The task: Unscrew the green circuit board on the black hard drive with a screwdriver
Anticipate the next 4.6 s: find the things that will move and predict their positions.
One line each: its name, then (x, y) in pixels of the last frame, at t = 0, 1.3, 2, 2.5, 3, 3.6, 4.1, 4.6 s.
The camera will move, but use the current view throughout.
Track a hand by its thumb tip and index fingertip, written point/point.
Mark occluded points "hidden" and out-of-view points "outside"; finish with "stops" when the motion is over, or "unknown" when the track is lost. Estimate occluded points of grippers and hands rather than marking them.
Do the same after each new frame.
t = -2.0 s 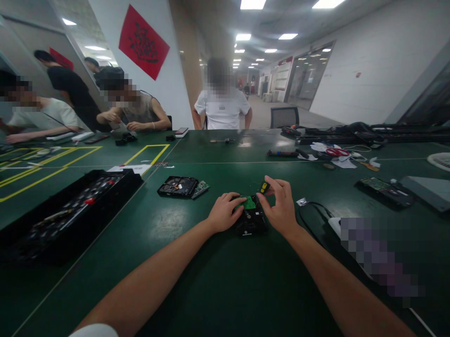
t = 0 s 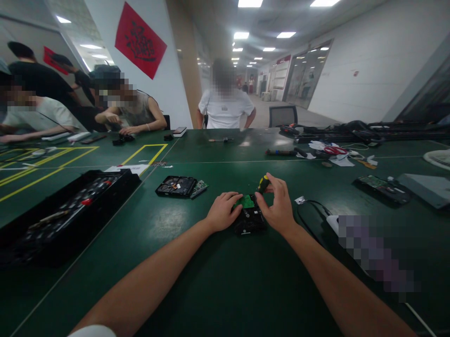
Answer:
left hand: (241, 206)/(244, 195) (234, 200)/(236, 196) stops

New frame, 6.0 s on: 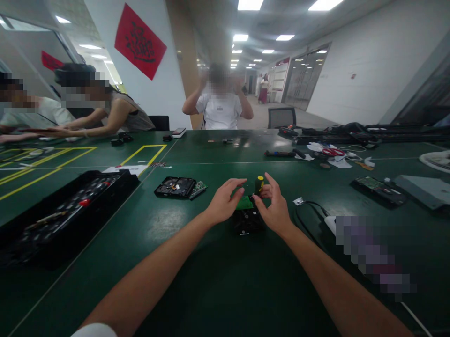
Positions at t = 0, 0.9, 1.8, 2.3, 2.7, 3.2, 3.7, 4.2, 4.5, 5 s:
left hand: (243, 190)/(249, 180) (260, 184)/(261, 177) (259, 184)/(262, 177) (257, 179)/(265, 175) (259, 183)/(255, 178) (257, 182)/(266, 173) (261, 187)/(255, 181) (262, 188)/(262, 179) (258, 185)/(261, 176) (257, 184)/(263, 173)
right hand: (256, 196)/(266, 173) (253, 201)/(254, 196) (254, 200)/(254, 200) stops

